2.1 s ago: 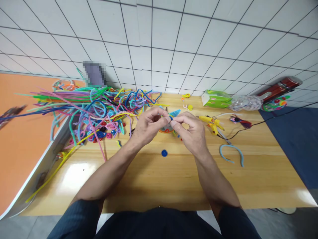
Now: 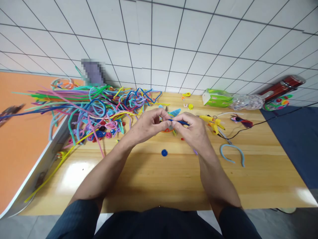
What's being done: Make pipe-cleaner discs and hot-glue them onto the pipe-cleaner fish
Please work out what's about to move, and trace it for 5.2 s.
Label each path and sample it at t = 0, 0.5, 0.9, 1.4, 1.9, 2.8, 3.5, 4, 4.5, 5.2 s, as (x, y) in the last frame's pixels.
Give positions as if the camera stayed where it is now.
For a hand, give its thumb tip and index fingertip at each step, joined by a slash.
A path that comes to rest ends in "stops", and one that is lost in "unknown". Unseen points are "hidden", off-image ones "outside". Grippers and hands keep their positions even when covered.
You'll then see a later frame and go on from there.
purple and red pipe cleaner bunch: (195, 151) (194, 150) (193, 150) (183, 125) (186, 133) (193, 150) (193, 151) (194, 151) (192, 147) (192, 149)
left hand: (173, 124)/(167, 124) (168, 119)/(164, 123) (173, 112)/(168, 117) (167, 120)/(164, 123) (171, 111)/(167, 118) (171, 112)/(167, 114) (173, 111)/(167, 116) (170, 121)/(164, 123) (173, 112)/(167, 119) (174, 113)/(167, 117)

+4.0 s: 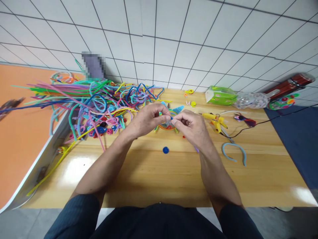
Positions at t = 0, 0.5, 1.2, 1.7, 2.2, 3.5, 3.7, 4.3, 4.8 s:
dark blue pipe cleaner coil: (171, 119) (174, 114) (174, 113) (172, 120) (173, 115) (174, 113) (175, 113) (176, 115) (176, 118)
left hand: (173, 118)/(167, 120) (176, 108)/(170, 116) (178, 110)/(170, 114) (170, 120)/(167, 121) (178, 111)/(170, 116) (177, 109)/(170, 115) (178, 111)/(172, 115) (179, 116)/(173, 119) (177, 118)/(174, 119)
right hand: (173, 120)/(173, 126) (174, 118)/(175, 123) (173, 117)/(176, 123) (172, 123)/(174, 128) (173, 117)/(175, 124) (175, 115)/(174, 118) (175, 114)/(175, 117) (178, 119)/(179, 121) (179, 119)/(180, 122)

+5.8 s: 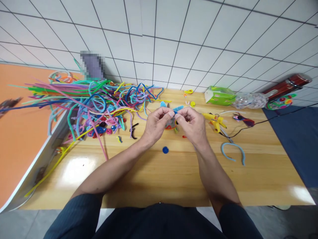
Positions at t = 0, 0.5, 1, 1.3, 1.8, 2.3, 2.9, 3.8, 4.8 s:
right hand: (176, 115)/(176, 118) (178, 117)/(178, 120) (179, 119)/(179, 122) (176, 116)/(176, 119) (177, 117)/(177, 120) (178, 117)/(178, 120) (178, 117)/(177, 119) (178, 117)/(178, 120) (176, 114)/(177, 106)

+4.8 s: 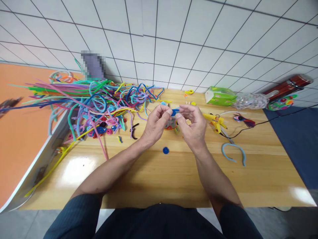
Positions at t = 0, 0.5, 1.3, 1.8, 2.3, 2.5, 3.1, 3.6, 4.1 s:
right hand: (177, 114)/(177, 107) (177, 115)/(175, 110) (176, 115)/(173, 111) (174, 115)/(171, 110) (173, 116)/(170, 112) (175, 115)/(171, 112) (173, 117)/(170, 113) (171, 117)/(175, 109) (174, 116)/(175, 110)

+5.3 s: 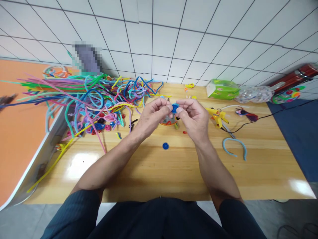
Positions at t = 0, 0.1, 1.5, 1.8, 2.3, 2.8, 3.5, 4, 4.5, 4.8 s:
left hand: (177, 107)/(170, 110) (176, 107)/(170, 110) (176, 112)/(170, 114) (173, 111)/(168, 113) (178, 111)/(172, 108) (174, 112)/(173, 102) (174, 113)/(168, 116) (172, 111)/(170, 110) (176, 109)/(170, 110) (176, 107)/(168, 109)
right hand: (176, 108)/(176, 104) (176, 108)/(175, 104) (176, 110)/(176, 103) (175, 109)/(174, 103) (178, 107)/(178, 101) (175, 108)/(175, 108) (176, 108)/(174, 108) (173, 110)/(172, 110) (175, 108)/(176, 106) (176, 107)/(175, 104)

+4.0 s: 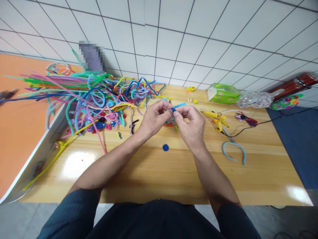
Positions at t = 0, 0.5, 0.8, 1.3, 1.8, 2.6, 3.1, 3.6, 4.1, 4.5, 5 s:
purple and red pipe cleaner bunch: hidden hidden (185, 123) (186, 130) (188, 137) (187, 130) (190, 135) hidden hidden hidden hidden
left hand: (174, 113)/(172, 112) (179, 111)/(172, 112) (179, 109)/(170, 110) (180, 113)/(172, 115) (179, 114)/(171, 115) (181, 112)/(171, 114) (180, 113)/(172, 115) (183, 107)/(174, 113) (181, 106)/(175, 111) (179, 107)/(175, 109) (184, 109)/(175, 112)
right hand: (176, 112)/(175, 112) (178, 110)/(179, 108) (178, 110)/(178, 106) (173, 112)/(174, 110) (174, 112)/(175, 108) (177, 112)/(178, 107) (179, 114)/(180, 107) (175, 112)/(177, 108) (177, 109)/(179, 107) stops

